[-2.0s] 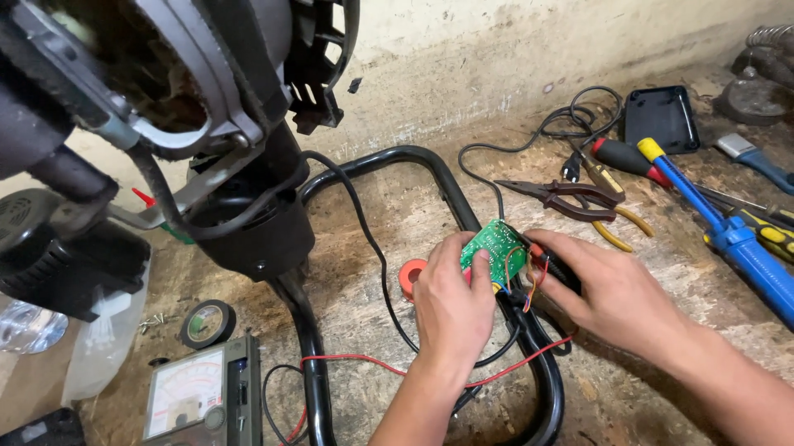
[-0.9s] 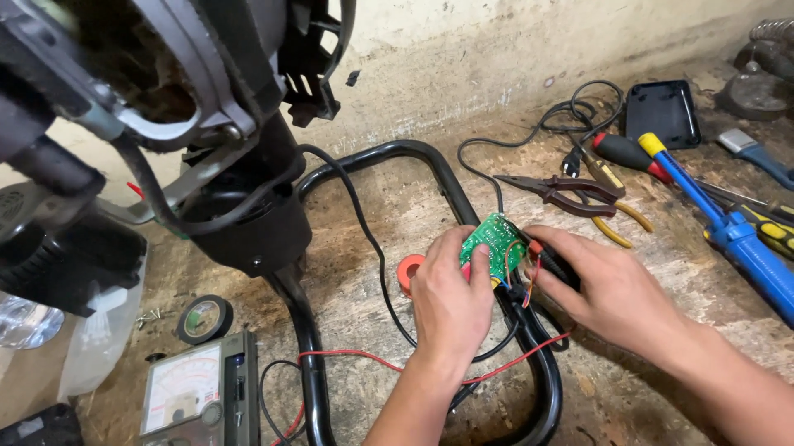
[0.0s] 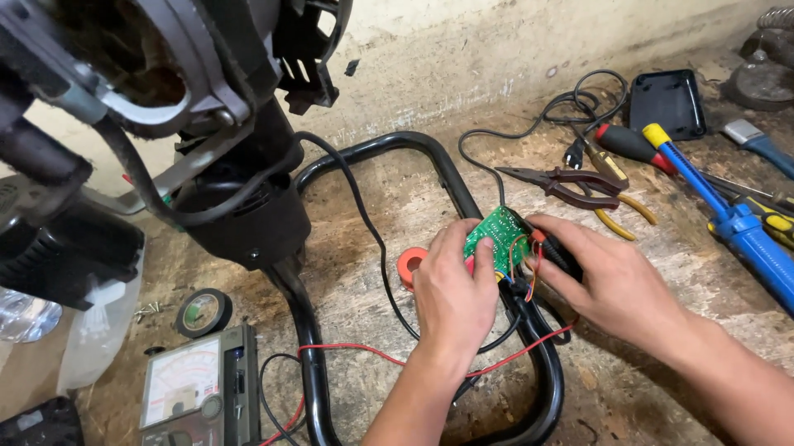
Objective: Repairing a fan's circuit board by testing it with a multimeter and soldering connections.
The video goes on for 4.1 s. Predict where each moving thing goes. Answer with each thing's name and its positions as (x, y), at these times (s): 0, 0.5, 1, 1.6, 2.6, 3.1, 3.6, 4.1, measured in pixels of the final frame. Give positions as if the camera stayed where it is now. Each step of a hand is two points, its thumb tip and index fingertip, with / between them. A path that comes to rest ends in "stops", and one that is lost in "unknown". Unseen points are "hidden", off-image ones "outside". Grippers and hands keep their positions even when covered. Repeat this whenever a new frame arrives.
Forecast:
orange and black utility knife: (558, 253) (558, 256) (559, 253) (569, 251) (563, 256) (580, 246) (581, 241) (580, 205)
right hand: (534, 269)/(531, 221) (535, 272)/(528, 225) (536, 270)/(531, 222) (542, 263)/(539, 220) (538, 268)/(533, 223) (556, 254)/(550, 214) (561, 247)/(554, 211) (581, 216)/(572, 183)

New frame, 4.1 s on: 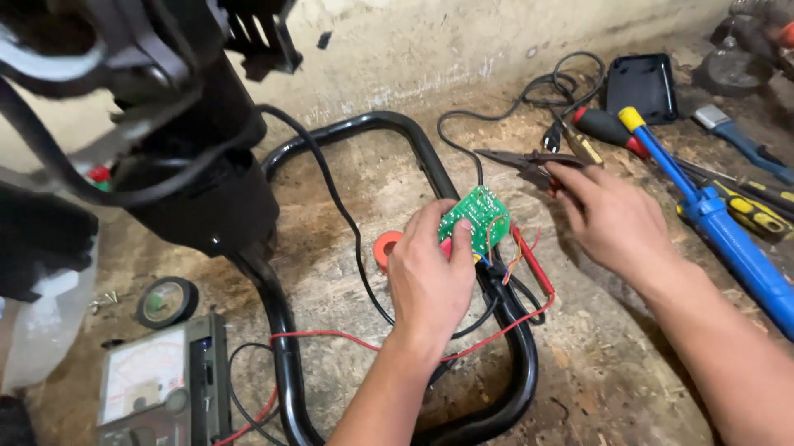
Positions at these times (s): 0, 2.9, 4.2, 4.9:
green circuit board with wires: (476, 219) (463, 221) (478, 218) (468, 202)
orange and black utility knife: (558, 186) (603, 230) stops
left hand: (463, 221)/(451, 202) (443, 219)/(428, 223) (449, 280)/(423, 202) (463, 223)/(425, 196)
right hand: (559, 196)/(551, 163) (494, 198)/(510, 219) (450, 183)/(457, 184) (499, 182)/(499, 172)

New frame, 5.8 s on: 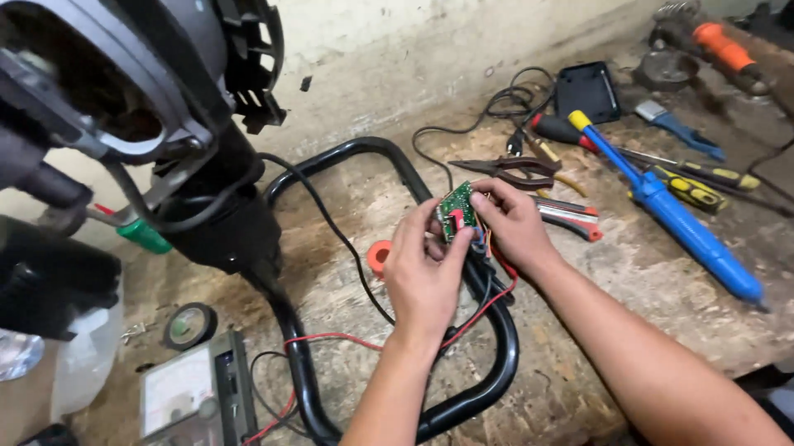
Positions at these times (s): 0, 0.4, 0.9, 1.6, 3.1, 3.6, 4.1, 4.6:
left hand: (468, 230)/(436, 200) (432, 225)/(434, 207) (425, 227)/(424, 209) (428, 240)/(426, 216) (444, 224)/(441, 224) (433, 232)/(429, 234) (436, 232)/(436, 242) (436, 230)/(438, 237)
right hand: (474, 197)/(469, 184) (481, 190)/(475, 183) (489, 185)/(486, 183) (482, 191)/(479, 191) (475, 184)/(469, 185) (478, 186)/(471, 197) (469, 188)/(465, 194) (471, 187)/(466, 188)

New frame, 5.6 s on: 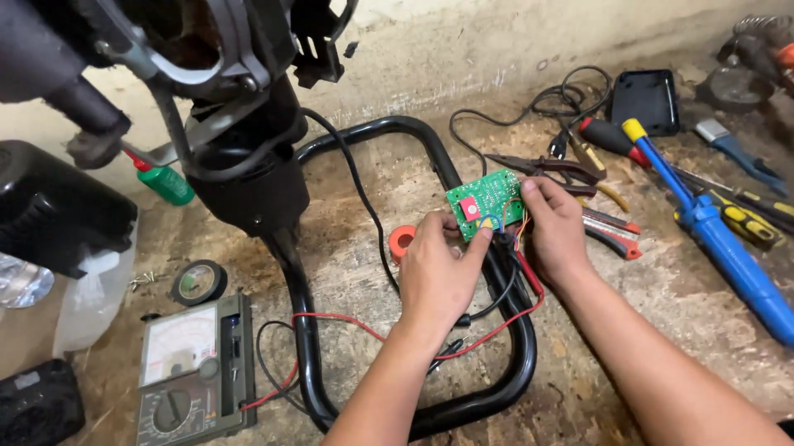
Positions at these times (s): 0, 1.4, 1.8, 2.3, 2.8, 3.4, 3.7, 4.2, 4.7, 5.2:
green circuit board with wires: (486, 204) (480, 215) (476, 214) (475, 218) (471, 222) (467, 222) (469, 223) (466, 223) (472, 225) (475, 226)
orange and black utility knife: (608, 232) (608, 232) (608, 232) (608, 232) (556, 205) (567, 180) (546, 167) (575, 193) (568, 180) (623, 234)
left hand: (485, 235)/(458, 229) (470, 231)/(444, 205) (468, 231)/(443, 206) (474, 232)/(447, 206) (471, 229)/(451, 210) (460, 226)/(449, 213) (461, 227)/(451, 213) (460, 228)/(448, 211) (466, 223)/(457, 208) (466, 224)/(459, 204)
right hand: (531, 182)/(519, 183) (519, 189)/(510, 182) (510, 197)/(503, 182) (528, 182)/(513, 174) (548, 216)/(564, 202) (540, 189)/(578, 163) (545, 191)/(565, 163) (565, 171)/(597, 161) (521, 197)/(534, 210) (540, 196)/(541, 178)

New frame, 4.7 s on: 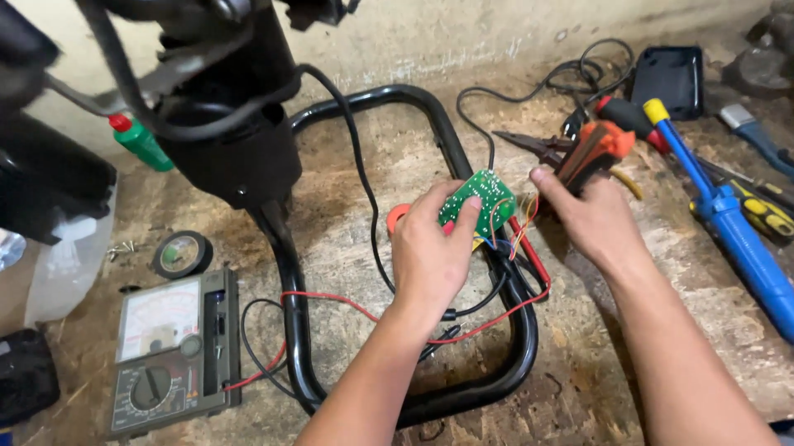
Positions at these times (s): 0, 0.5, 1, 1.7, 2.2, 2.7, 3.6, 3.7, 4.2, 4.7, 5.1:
green circuit board with wires: (479, 203) (482, 204) (490, 207) (492, 211) stops
orange and black utility knife: (586, 159) (648, 220) (609, 229) (619, 232) (610, 229) (608, 229) (610, 231) (620, 224) (628, 224) (613, 228) (615, 228)
left hand: (473, 201)/(464, 184) (473, 202)/(466, 180) (481, 203)/(475, 180) (486, 204)/(481, 184) stops
right hand: (533, 175)/(544, 190) (558, 174)/(559, 154) (522, 192)/(517, 174) (514, 197)/(516, 180) (509, 196)/(512, 184) (508, 195)/(509, 183) (512, 195)/(515, 181) (511, 195)/(511, 187) (536, 181)/(543, 169) (519, 193)/(522, 175) (521, 196)/(522, 180)

